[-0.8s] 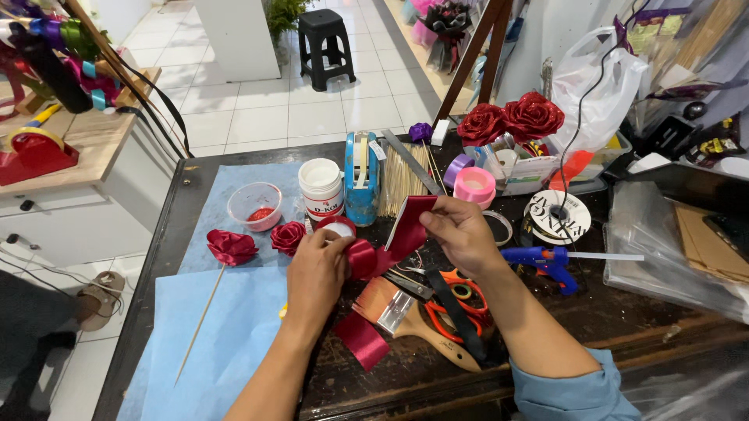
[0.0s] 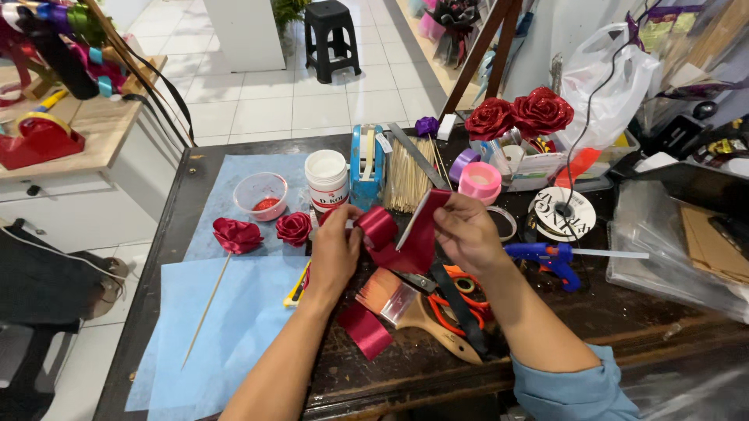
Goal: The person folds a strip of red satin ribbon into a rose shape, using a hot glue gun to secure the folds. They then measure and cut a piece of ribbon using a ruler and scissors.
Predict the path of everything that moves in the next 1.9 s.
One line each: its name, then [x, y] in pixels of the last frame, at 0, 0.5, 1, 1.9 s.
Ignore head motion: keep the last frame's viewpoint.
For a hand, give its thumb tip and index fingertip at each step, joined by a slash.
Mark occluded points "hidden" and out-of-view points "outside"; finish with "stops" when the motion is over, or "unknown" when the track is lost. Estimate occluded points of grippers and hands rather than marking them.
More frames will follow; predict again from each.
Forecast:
red satin ribbon spool: [349, 225] [319, 225] stops
card wrapped in red satin ribbon: [421, 223] [413, 233] [395, 227] [399, 229]
left hand: [358, 232]/[364, 214] [347, 232]/[355, 215] [402, 249]/[399, 229] [393, 259]/[397, 249]
right hand: [438, 213]/[430, 204] [428, 220]/[424, 213] [405, 215]/[406, 209] [418, 210]/[422, 201]

